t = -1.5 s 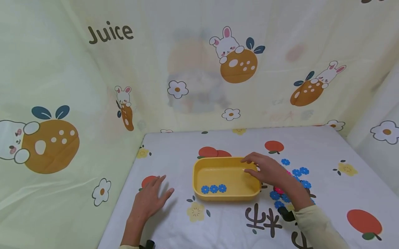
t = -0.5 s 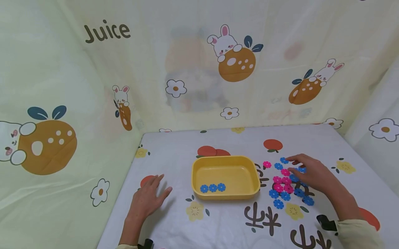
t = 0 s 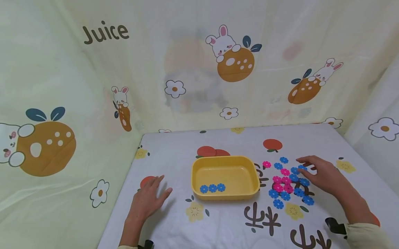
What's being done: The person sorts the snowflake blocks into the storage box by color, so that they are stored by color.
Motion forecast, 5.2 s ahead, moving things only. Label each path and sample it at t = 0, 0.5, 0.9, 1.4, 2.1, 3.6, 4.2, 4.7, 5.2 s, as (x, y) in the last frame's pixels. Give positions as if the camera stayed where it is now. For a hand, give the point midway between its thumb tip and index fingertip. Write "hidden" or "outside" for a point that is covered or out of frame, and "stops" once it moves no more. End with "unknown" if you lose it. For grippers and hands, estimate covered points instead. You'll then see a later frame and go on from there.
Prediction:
blue snowflake block: (304, 182) (304, 182) (304, 182) (304, 182) (305, 182) (281, 169) (254, 169) (240, 170) (232, 173)
right hand: (300, 166) (301, 173) (303, 179) (304, 181) (304, 182) (281, 168) (256, 169) (242, 171) (235, 173)

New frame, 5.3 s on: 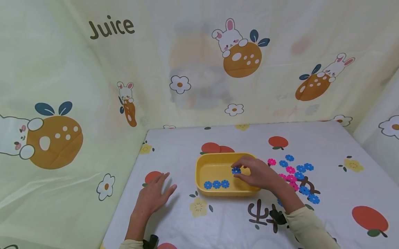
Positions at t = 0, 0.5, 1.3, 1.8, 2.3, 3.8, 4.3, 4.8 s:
blue snowflake block: (236, 171) (236, 175) (234, 182) stops
right hand: (239, 171) (239, 177) (236, 183) (235, 184) (236, 184) (244, 171) (257, 165) (274, 164)

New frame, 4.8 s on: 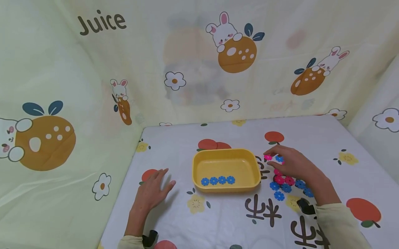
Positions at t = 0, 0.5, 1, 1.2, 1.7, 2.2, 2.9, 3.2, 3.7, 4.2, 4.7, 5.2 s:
blue snowflake block: (295, 170) (295, 170) (295, 170) (295, 170) (295, 170) (295, 170) (295, 170) (296, 170) (297, 170) (298, 171) (298, 169) (295, 161)
right hand: (270, 159) (285, 158) (292, 159) (293, 159) (295, 163) (294, 168) (295, 170) (296, 171) (297, 171) (296, 171) (296, 170) (293, 162)

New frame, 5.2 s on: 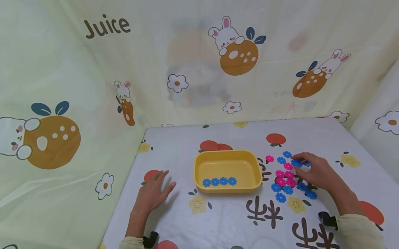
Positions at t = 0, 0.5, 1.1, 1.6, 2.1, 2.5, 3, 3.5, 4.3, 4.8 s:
blue snowflake block: (296, 163) (293, 161) (278, 158) (258, 160) (246, 163) (242, 165) (241, 172) (240, 175) (241, 179) (241, 181)
right hand: (295, 164) (293, 162) (279, 159) (260, 161) (248, 165) (244, 166) (244, 174) (243, 178) (243, 181) (243, 181)

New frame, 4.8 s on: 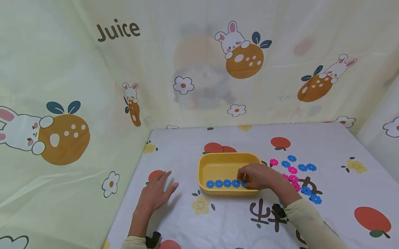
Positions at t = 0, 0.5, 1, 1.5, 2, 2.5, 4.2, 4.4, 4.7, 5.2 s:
right hand: (247, 184) (245, 181) (244, 173) (247, 170) (258, 163) (273, 161) (288, 178) (287, 179) stops

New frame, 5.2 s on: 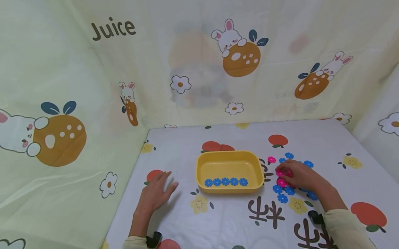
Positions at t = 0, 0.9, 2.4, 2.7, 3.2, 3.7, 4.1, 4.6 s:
pink snowflake block: (281, 173) (282, 164) (245, 162) (235, 163) (219, 167) (212, 168) (206, 169) (207, 170)
right hand: (282, 175) (283, 166) (249, 163) (239, 165) (224, 168) (217, 169) (212, 169) (212, 170)

